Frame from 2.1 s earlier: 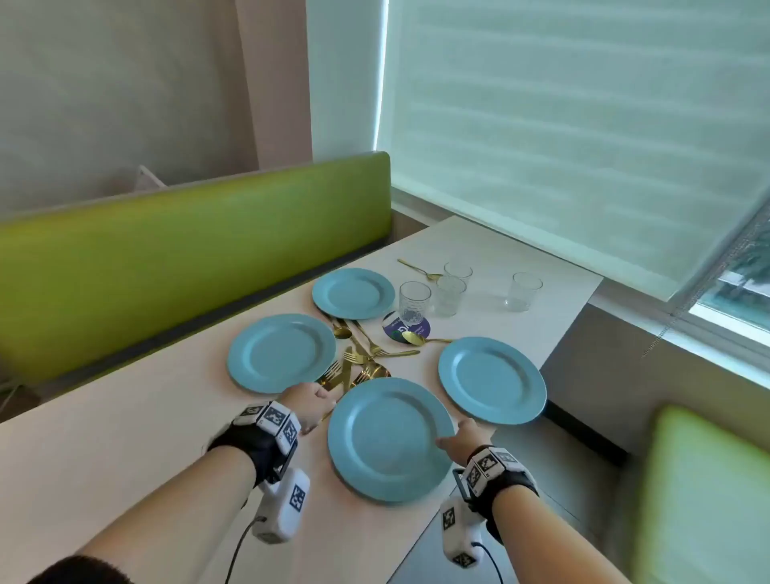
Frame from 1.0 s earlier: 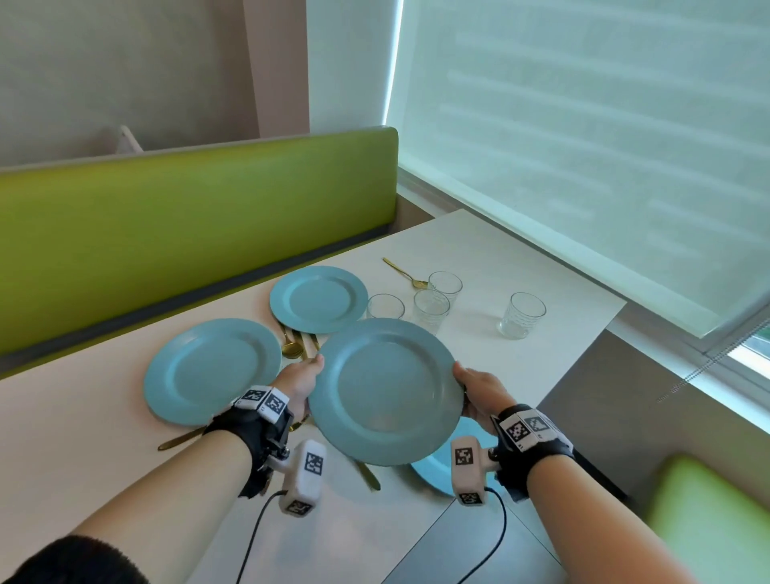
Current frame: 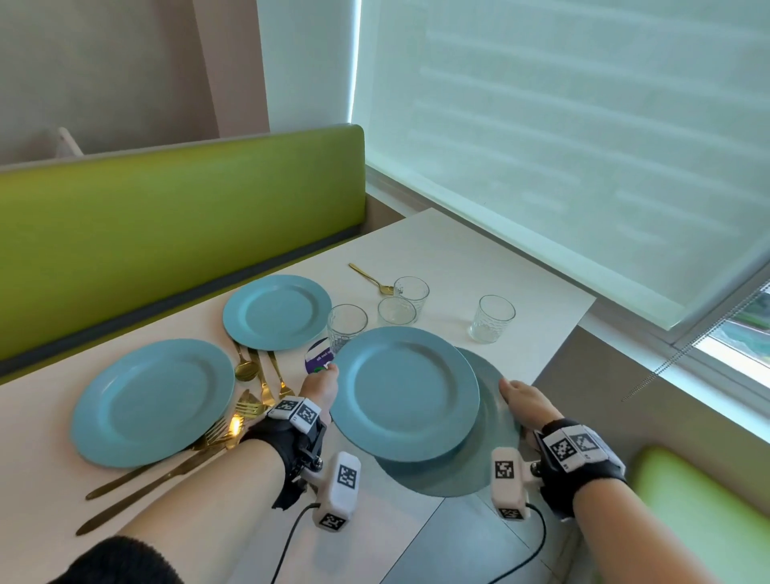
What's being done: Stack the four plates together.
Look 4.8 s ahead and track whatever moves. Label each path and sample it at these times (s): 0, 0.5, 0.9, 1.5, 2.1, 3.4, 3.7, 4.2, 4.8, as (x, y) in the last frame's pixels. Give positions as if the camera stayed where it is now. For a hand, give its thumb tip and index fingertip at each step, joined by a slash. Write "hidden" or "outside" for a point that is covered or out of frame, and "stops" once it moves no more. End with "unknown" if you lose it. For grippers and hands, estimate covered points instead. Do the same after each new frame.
light blue plate: (404, 393) (375, 384) (318, 378) (276, 394) (189, 364) (163, 326) (167, 335) (172, 325) (95, 413)
light blue plate: (463, 448) (396, 456) hidden hidden hidden hidden hidden hidden hidden
light blue plate: (153, 401) (153, 401) (153, 401) (161, 400) (110, 384) hidden hidden hidden hidden
light blue plate: (277, 312) (277, 312) (277, 312) (277, 312) (277, 312) (282, 304) (282, 303) (258, 284) hidden
left hand: (332, 366)/(334, 381) (295, 354)/(299, 357) (244, 355)/(251, 363) (71, 417)/(73, 444) (18, 381)/(46, 388) (68, 330)/(87, 342) (65, 338)/(91, 352) (59, 327)/(88, 333) outside/(2, 400)
right hand: (503, 378)/(497, 400) (448, 363)/(435, 379) (382, 341)/(369, 360) (336, 343)/(325, 360) (260, 311)/(247, 331) (294, 335)/(293, 334) (291, 331)/(299, 332) (284, 284)/(278, 296) (203, 365)/(209, 377)

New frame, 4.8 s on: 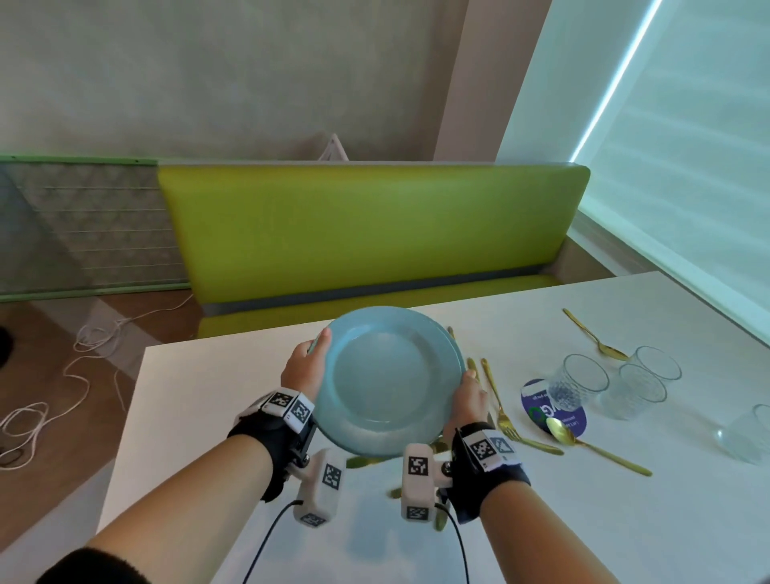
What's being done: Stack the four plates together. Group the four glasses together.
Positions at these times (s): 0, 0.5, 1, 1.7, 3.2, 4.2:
light blue plate: (386, 379) (290, 432) (253, 426) (233, 395) hidden (232, 383)
clear drinking glass: (577, 382) (577, 382) (577, 382) (577, 382) (571, 381) (525, 370)
left hand: (326, 323)/(330, 344) (226, 381)/(230, 416) (173, 386)/(176, 419) (109, 364)/(157, 402) (592, 411)/(550, 364) (552, 398)/(514, 365)
right hand: (469, 372)/(458, 381) (353, 405)/(355, 425) (307, 389)/(307, 412) (285, 354)/(292, 379) (671, 437)/(670, 437) (599, 404)/(629, 394)

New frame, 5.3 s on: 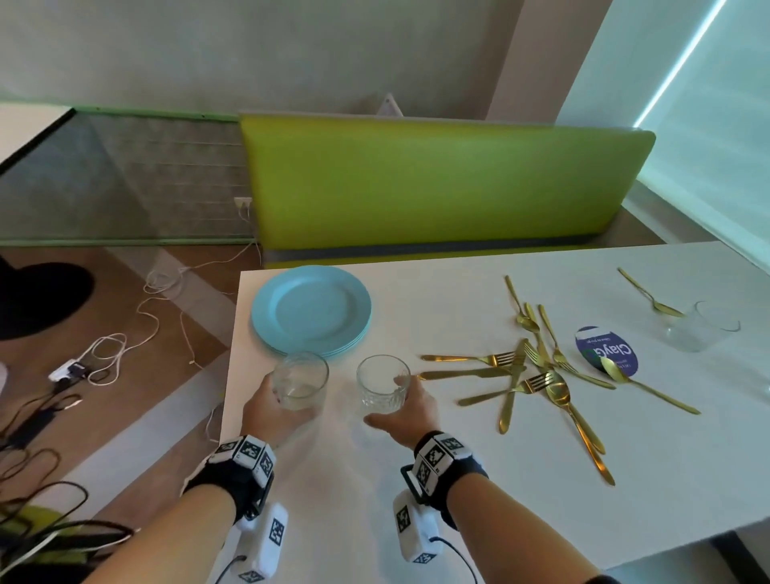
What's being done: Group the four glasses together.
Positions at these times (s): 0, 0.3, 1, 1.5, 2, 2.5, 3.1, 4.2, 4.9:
clear drinking glass: (300, 382) (292, 377) (289, 366) stops
clear drinking glass: (383, 384) (358, 382) (342, 364) stops
clear drinking glass: (701, 326) (701, 326) (701, 326) (701, 326) (701, 326) (701, 326) (700, 326) (667, 333) (445, 405)
clear drinking glass: outside outside outside outside outside outside outside outside (529, 414)
left hand: (325, 408)/(292, 373) (317, 404)/(284, 369) (310, 391)/(272, 366) (332, 373)/(255, 342) (487, 302)/(476, 281) (679, 325)/(654, 308) (717, 350)/(677, 314) (690, 357)/(655, 322) (464, 444)/(432, 388)
right hand: (366, 416)/(396, 383) (343, 416)/(373, 380) (335, 395)/(360, 360) (389, 391)/(399, 355) (573, 380)/(577, 370) (769, 408)/(767, 407) outside (739, 384)/outside (497, 438)/(531, 417)

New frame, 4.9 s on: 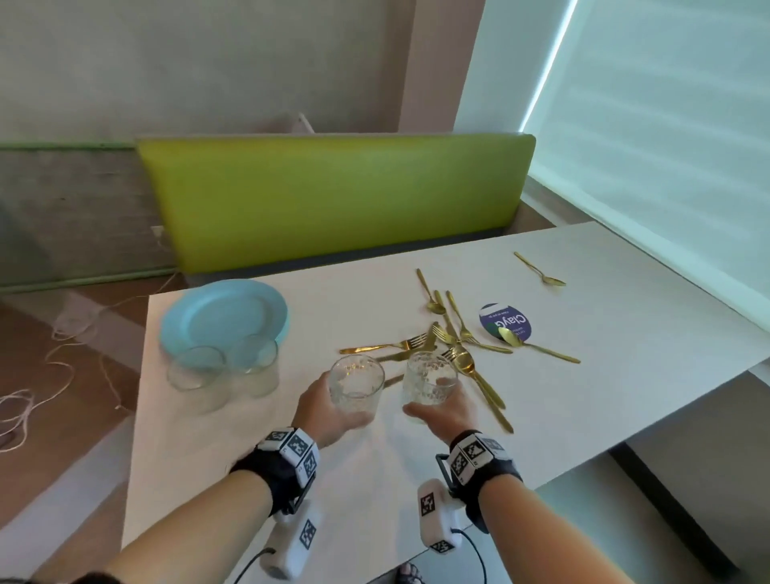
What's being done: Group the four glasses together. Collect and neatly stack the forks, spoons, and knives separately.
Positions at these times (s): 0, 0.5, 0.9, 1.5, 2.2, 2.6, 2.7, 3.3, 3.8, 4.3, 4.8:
clear drinking glass: (356, 387) (242, 421) (215, 430) (203, 422) (200, 411) stops
clear drinking glass: (428, 380) (320, 402) (286, 413) (266, 408) (257, 393) stops
gold fork: (385, 346) (385, 346) (385, 346) (385, 346) (385, 346) (385, 346) (385, 346) (396, 345) (393, 321) (386, 314) (393, 316)
gold fork: (415, 369) (415, 369) (415, 369) (415, 369) (415, 369) (415, 369) (415, 369) (415, 369) (415, 369) (413, 368) (401, 324)
left hand: (373, 417)/(344, 374) (263, 450)/(228, 412) (239, 458)/(200, 424) (238, 443)/(195, 420) (233, 410)/(157, 387) (333, 327)/(326, 305) (367, 324)/(359, 303) (395, 340)/(384, 343) (380, 322)/(378, 323) (374, 319)/(376, 322) (387, 322)/(392, 325)
right hand: (404, 407)/(436, 385) (305, 438)/(336, 397) (274, 454)/(304, 409) (259, 443)/(290, 401) (315, 420)/(319, 388) (423, 371)/(419, 362) (447, 362)/(443, 358) (457, 356)/(461, 360) (423, 359)/(431, 376) (427, 363)/(427, 372) (400, 326)/(407, 332)

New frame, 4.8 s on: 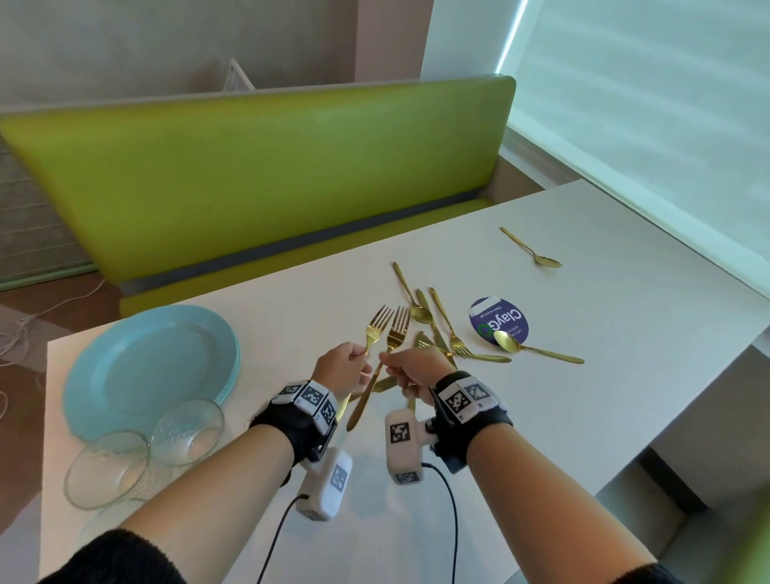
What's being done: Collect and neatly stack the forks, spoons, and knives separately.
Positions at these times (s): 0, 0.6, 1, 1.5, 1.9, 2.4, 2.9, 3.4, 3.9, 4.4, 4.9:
gold fork: (368, 343) (395, 342) (375, 319) (372, 318) (353, 307) (386, 367) (395, 372) (389, 334) (388, 329) (414, 327) (427, 333)
gold fork: (448, 323) (448, 323) (448, 323) (443, 309) (434, 281) (399, 355) (414, 353) (397, 325) hidden hidden hidden
gold fork: (468, 354) (468, 354) (468, 354) (468, 354) (468, 354) (462, 353) (456, 352) (451, 352) (448, 321) (429, 319) (444, 326)
left hand: (361, 354)/(369, 355) (387, 345)/(404, 352) (369, 321)/(384, 331) (366, 318)/(377, 329) (352, 310)/(360, 318) (395, 344)/(406, 352) (415, 348)/(426, 353) (394, 329)/(403, 334) (395, 326)/(403, 327) (423, 330)/(429, 328) (439, 346)/(443, 334)
right hand: (378, 359)/(388, 368) (398, 346)/(408, 352) (443, 319)/(452, 327) (453, 326)/(455, 331) (448, 288)/(449, 291) (404, 329)/(404, 333) (414, 336)/(413, 331) (466, 340)/(462, 339) (465, 322)/(454, 327) (424, 326)/(426, 330) (442, 339)/(450, 341)

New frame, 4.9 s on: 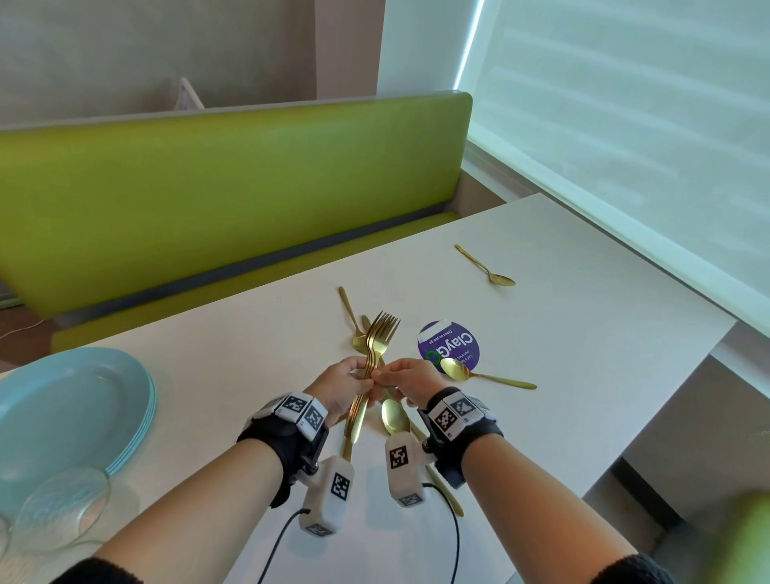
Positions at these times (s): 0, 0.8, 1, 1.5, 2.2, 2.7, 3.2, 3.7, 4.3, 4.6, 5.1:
gold fork: (368, 365) (311, 410) (303, 414) (336, 427) (384, 319) (369, 301) (370, 299) (384, 306) (400, 375) (409, 366) (402, 350)
gold spoon: (415, 449) (406, 463) (392, 461) (341, 421) (395, 309) (377, 288) (379, 287) (394, 294) (410, 371) (418, 364) (417, 344)
gold spoon: (484, 267) (484, 267) (484, 267) (484, 267) (484, 267) (473, 257) (453, 270) (412, 315) (410, 360) (418, 354) (417, 338)
left hand: (374, 382)/(378, 369) (314, 416)/(323, 411) (306, 417)/(315, 412) (346, 416)/(355, 416) (390, 327)/(398, 317) (373, 304)/(381, 296) (372, 297)/(381, 294) (397, 312)/(396, 306) (421, 354)/(425, 348) (422, 353)/(428, 349) (412, 360)/(414, 349)
right hand: (376, 374)/(382, 378) (419, 463)/(422, 458) (390, 459)/(401, 458) (345, 411)/(351, 419) (432, 295)/(441, 307) (484, 269)/(487, 277) (471, 270)/(470, 274) (416, 293)/(413, 297) (413, 335)/(410, 340) (437, 369)/(432, 359) (490, 364)/(486, 356)

